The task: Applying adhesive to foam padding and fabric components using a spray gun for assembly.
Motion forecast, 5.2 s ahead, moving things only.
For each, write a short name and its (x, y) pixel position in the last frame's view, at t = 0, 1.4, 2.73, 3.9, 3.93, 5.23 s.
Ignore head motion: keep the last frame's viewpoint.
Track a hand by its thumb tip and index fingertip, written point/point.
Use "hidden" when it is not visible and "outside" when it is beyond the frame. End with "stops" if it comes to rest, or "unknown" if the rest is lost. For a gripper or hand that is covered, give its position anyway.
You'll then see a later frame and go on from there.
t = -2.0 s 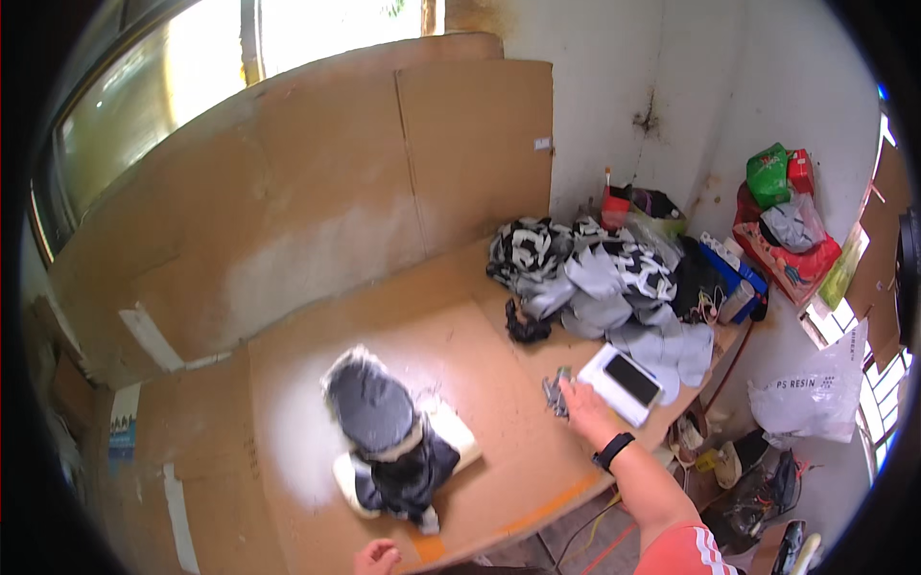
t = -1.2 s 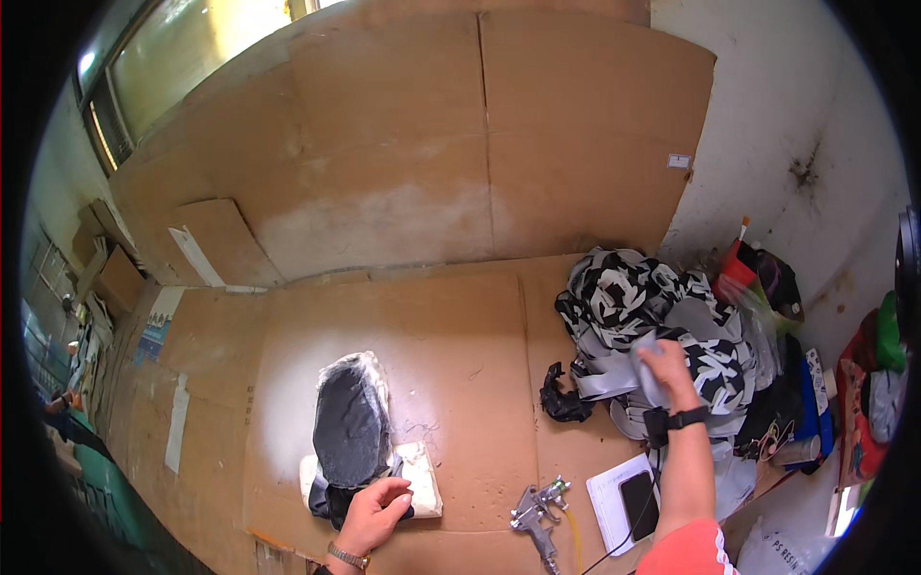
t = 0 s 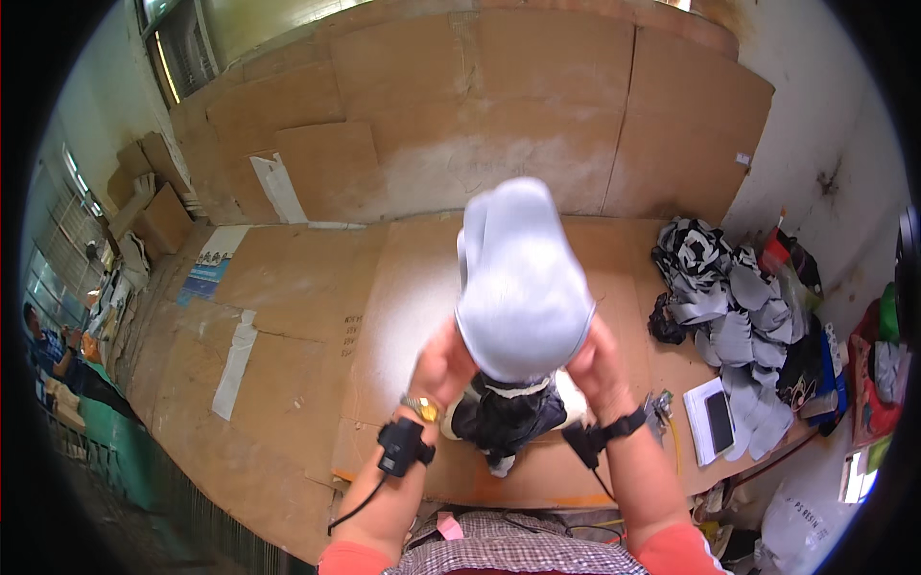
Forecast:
stack of grey fabric pieces: (521, 285) (516, 364) (518, 367) (509, 342) (510, 344) (521, 366)
left hand: (453, 323)/(478, 305) (463, 381)/(476, 382) (483, 403)/(467, 393) (487, 319)/(477, 300) (480, 323)/(468, 303) (489, 385)/(481, 374)
right hand: (593, 318)/(565, 295) (552, 357)/(561, 339) (622, 438)/(627, 415) (538, 362)/(548, 334) (539, 361)/(548, 334) (584, 349)/(589, 339)

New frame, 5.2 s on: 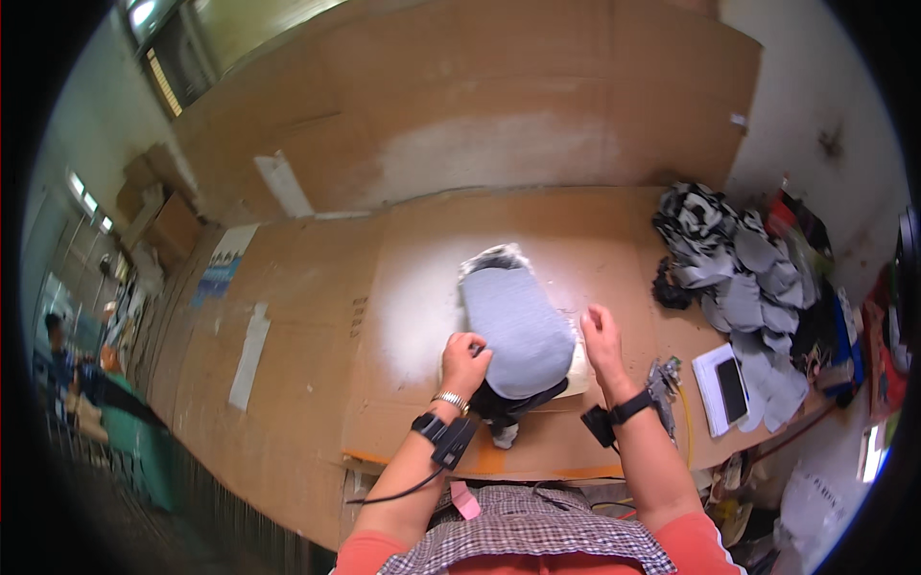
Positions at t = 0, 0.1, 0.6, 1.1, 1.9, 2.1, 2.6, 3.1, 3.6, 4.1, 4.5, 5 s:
left hand: (490, 355)/(482, 345) (485, 351)/(479, 344) (477, 335)/(467, 329) (480, 356)/(479, 352) (452, 309)/(462, 301) (465, 341)/(461, 334) (478, 342)/(467, 334) (481, 344)/(468, 337) (481, 338)/(467, 334) (419, 320)/(422, 322) (454, 326)/(458, 324) (391, 372)/(396, 365)
right hand: (582, 313)/(588, 304) (562, 337)/(574, 325) (544, 304)/(557, 295) (549, 357)/(561, 323) (556, 285)/(562, 275) (560, 313)/(565, 309) (515, 290)/(532, 280) (520, 286)/(524, 280) (508, 273)/(516, 269) (592, 258)/(594, 254) (417, 484)/(373, 439) (352, 529)/(319, 504)

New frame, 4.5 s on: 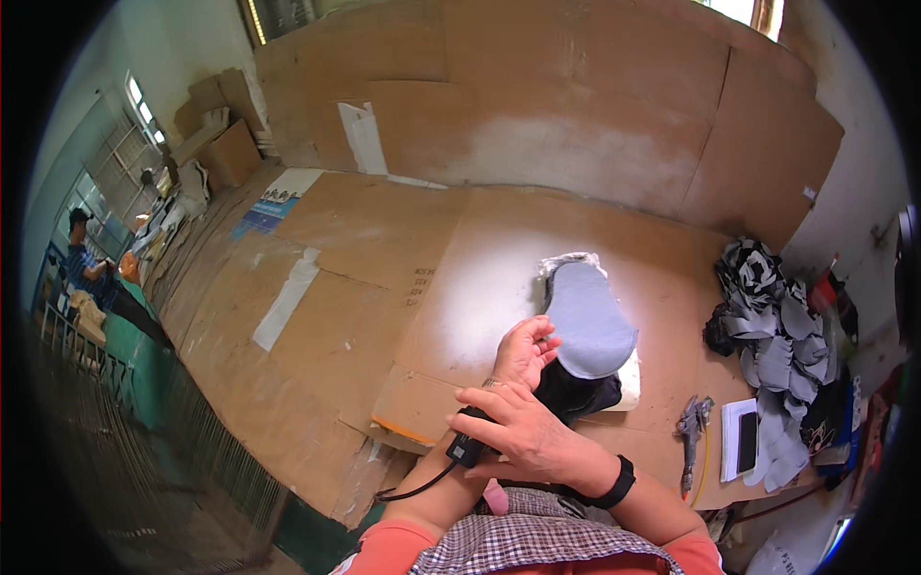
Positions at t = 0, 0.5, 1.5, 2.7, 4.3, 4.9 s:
left hand: (536, 319)/(539, 318) (470, 350)/(476, 344) (443, 296)/(480, 310) (559, 467)/(568, 456) (527, 450)/(530, 436) (498, 418)/(502, 405)
right hand: (482, 469)/(458, 416) (399, 507)/(375, 477) (467, 467)/(440, 406) (694, 342)/(681, 341) outside outside

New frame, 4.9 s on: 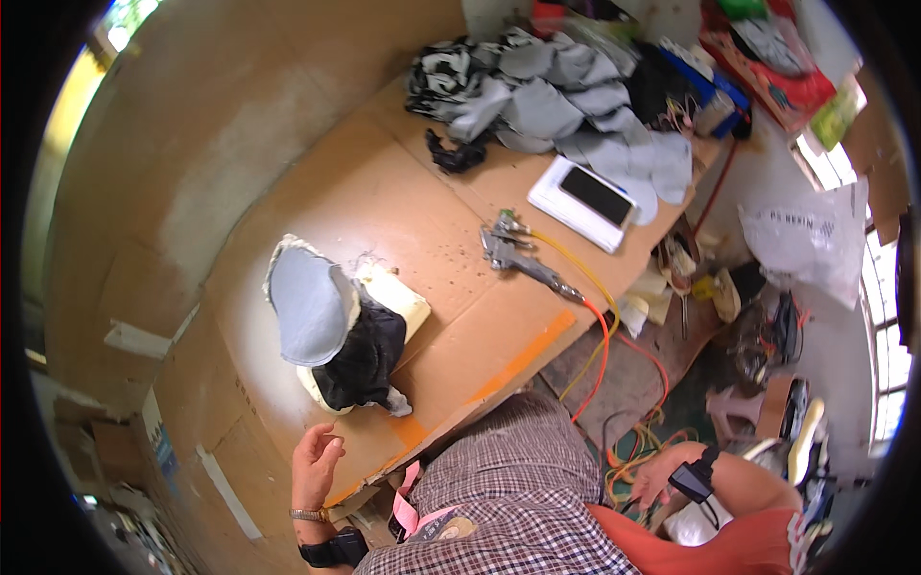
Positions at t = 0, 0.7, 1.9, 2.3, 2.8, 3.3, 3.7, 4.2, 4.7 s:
left hand: (338, 443)/(334, 429) (284, 442)/(285, 432) (358, 445)/(356, 436) (387, 441)/(388, 430) (405, 453)/(405, 441) (387, 468)/(387, 462) (404, 412)/(400, 402) (396, 412)/(394, 405) (368, 401)/(336, 386)
right hand: (637, 512)/(639, 514) (554, 258)/(542, 237) (623, 555)/(630, 540) (578, 539)/(585, 538) (618, 541)/(609, 527) (639, 496)/(629, 489) (651, 490)/(640, 483) (680, 467)/(668, 461) (529, 279)/(518, 244)

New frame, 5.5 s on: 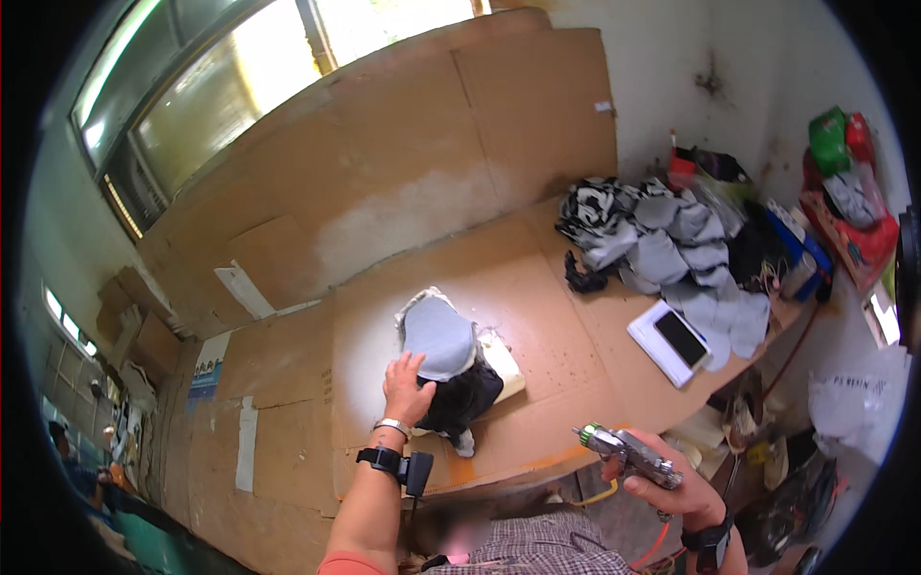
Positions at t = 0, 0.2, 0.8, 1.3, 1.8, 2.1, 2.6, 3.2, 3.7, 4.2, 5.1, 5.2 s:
metal spray gun: (627, 453) (622, 491) (535, 560) (637, 472) (549, 367) (464, 374) (473, 377) (413, 407) (384, 484) (496, 419) (587, 384) (612, 382)
left hand: (433, 386)/(422, 357) (405, 399)/(394, 375) (339, 480)/(339, 477) (319, 472)/(319, 469) (417, 393)/(409, 372) (440, 401)/(429, 376) (437, 420)/(429, 393) (393, 448)/(393, 438) (393, 460)/(393, 451) (378, 472)/(375, 465) (412, 456)/(408, 449) (414, 451)/(411, 446)
right hand: (622, 489)/(621, 435) (610, 522)/(618, 470) outside/(543, 532) (643, 498)/(637, 447) (570, 417)/(551, 353) (504, 430)/(487, 364) (504, 435)/(511, 365) (448, 467)/(469, 398) (437, 550)/(446, 472) (553, 470)/(527, 403) (625, 410)/(589, 362) (650, 424)/(615, 373)

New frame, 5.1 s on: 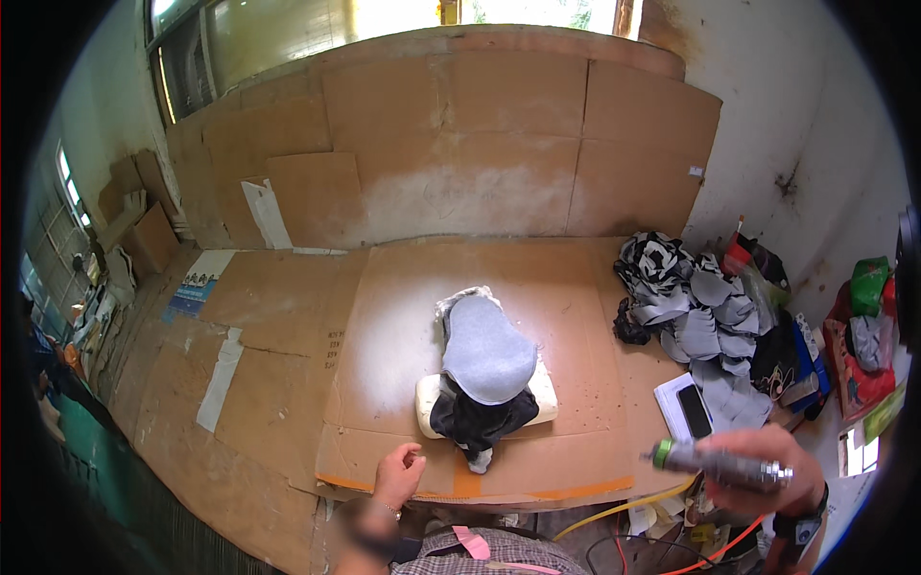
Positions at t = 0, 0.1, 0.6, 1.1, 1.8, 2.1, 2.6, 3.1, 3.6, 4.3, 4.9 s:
metal spray gun: (719, 464) (731, 465) (739, 438) (663, 464) (529, 472) (555, 491) (629, 487) (646, 477) (646, 450) (603, 493) (583, 568)
grey fabric piece: hidden hidden (487, 351) (351, 335) (270, 479) stops
grey fabric piece: hidden hidden hidden (440, 362) (397, 407) (410, 388) (462, 309) (501, 330) (514, 344) (489, 350) (489, 350)
left hand: (422, 459)/(418, 450) (426, 455)/(422, 447) (484, 397)/(487, 405) (305, 352)/(309, 345) (366, 445)/(365, 443) (437, 426)/(425, 398) (472, 368)/(462, 331) (525, 373)/(503, 341) (506, 356)/(501, 329) (594, 500)/(608, 459) (398, 449)/(393, 441)
right hand: (719, 485)/(708, 442) (728, 498)/(719, 454) (720, 479)/(724, 427) (655, 493)/(654, 456) (511, 500)/(517, 457) (536, 516)/(545, 475) (613, 507)/(624, 473) (632, 497)/(641, 464) (635, 471)/(638, 435) (586, 519)/(594, 482) outside/(584, 548)

